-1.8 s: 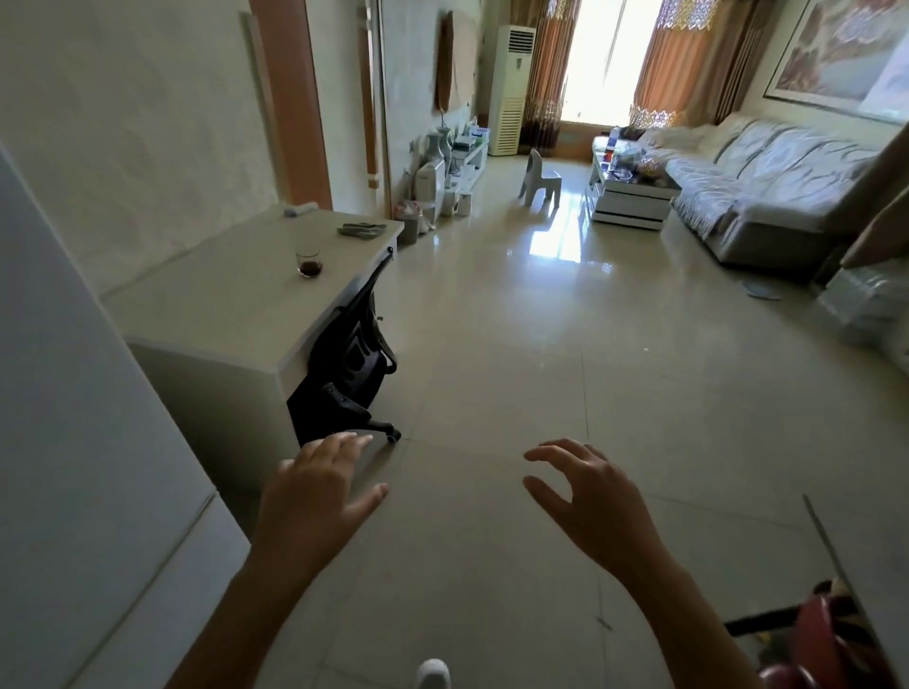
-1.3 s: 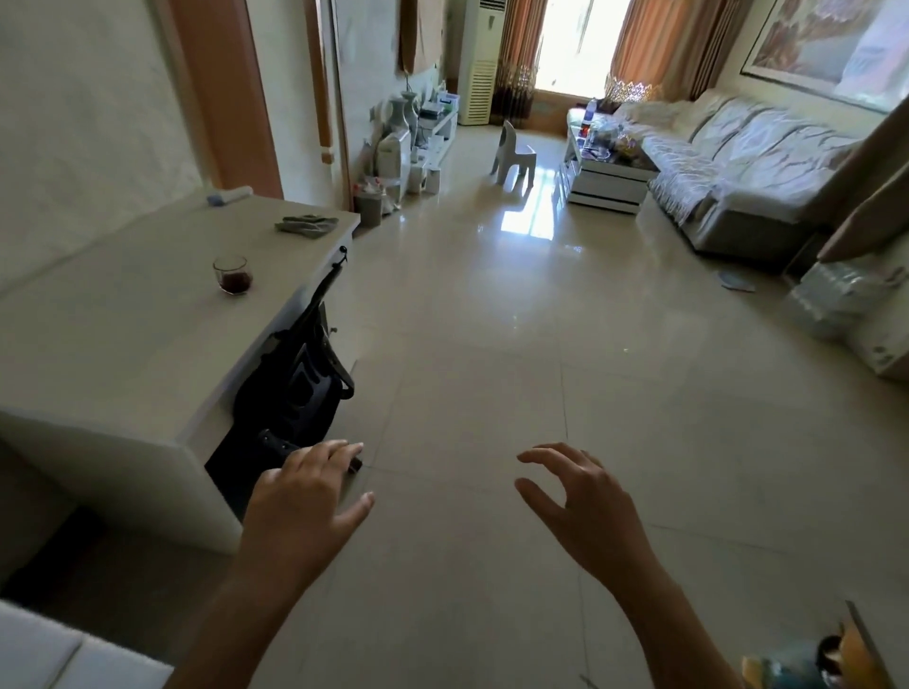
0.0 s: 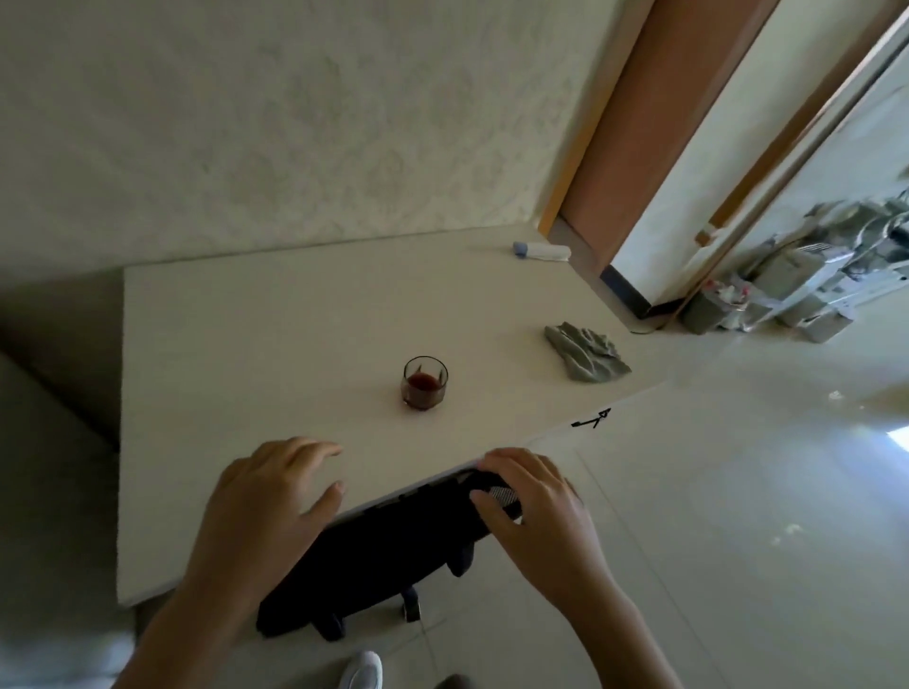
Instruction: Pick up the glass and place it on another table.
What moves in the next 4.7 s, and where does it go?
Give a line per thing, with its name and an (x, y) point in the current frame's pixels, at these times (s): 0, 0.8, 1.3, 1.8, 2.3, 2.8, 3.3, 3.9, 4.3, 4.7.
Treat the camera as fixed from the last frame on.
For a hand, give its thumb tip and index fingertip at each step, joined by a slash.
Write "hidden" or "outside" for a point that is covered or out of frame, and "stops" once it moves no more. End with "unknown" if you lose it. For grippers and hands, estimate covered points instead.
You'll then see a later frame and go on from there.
small glass with dark red drink: (423, 384) (421, 387) (419, 388) (389, 464) outside hidden hidden hidden hidden hidden
left hand: (340, 483)/(333, 457) (375, 432)/(354, 429) (388, 472)/(363, 475) outside unknown
right hand: (477, 490)/(473, 461) (426, 407)/(405, 365) (418, 399)/(403, 373) (413, 497)/(354, 456) outside unknown

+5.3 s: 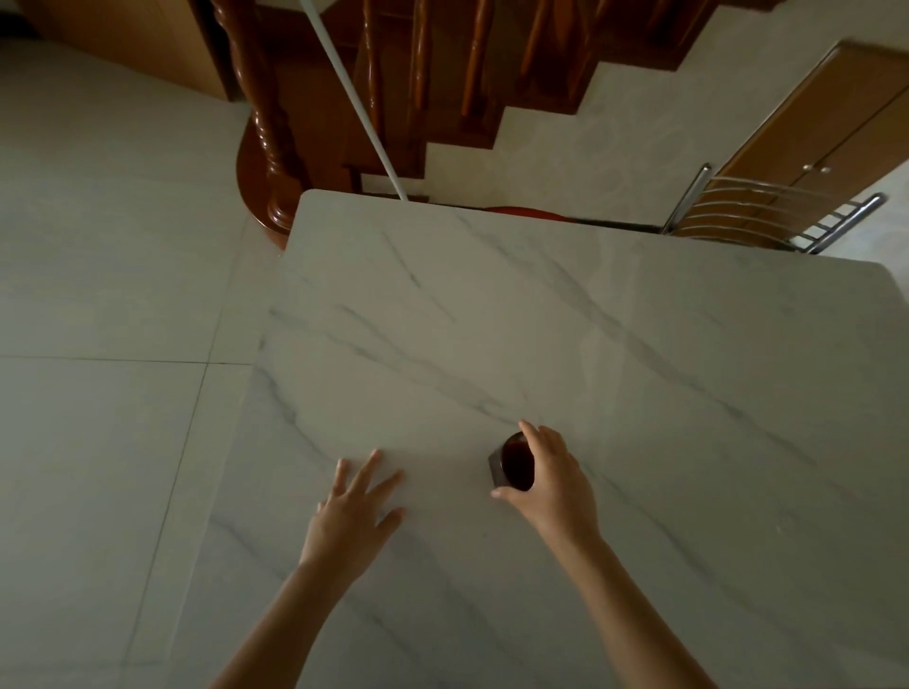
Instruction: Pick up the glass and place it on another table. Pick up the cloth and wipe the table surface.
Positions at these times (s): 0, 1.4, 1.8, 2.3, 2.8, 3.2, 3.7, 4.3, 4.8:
small glass with dark red drink: (516, 462) hidden outside hidden hidden hidden hidden hidden hidden
left hand: (405, 511)/(405, 477) outside unknown
right hand: (492, 491)/(523, 420) outside outside unknown

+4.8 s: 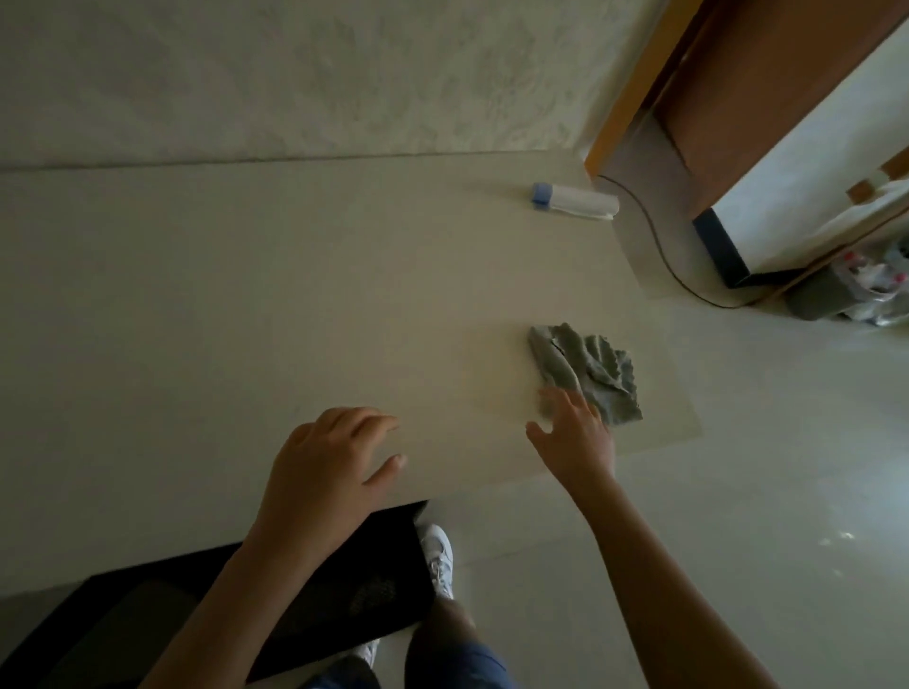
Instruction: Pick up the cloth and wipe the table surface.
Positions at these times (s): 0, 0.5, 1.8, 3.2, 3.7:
gray-green cloth: (585, 372) (583, 369) (207, 457) (452, 404) (594, 373)
left hand: (399, 459)/(390, 434) (399, 428)/(385, 415) (85, 539)/(98, 516) (350, 419)/(350, 385) (458, 371)/(436, 375)
right hand: (529, 423)/(542, 390) (556, 393)/(553, 371) (137, 520)/(116, 481) (412, 438)/(416, 389) (565, 377)/(582, 343)

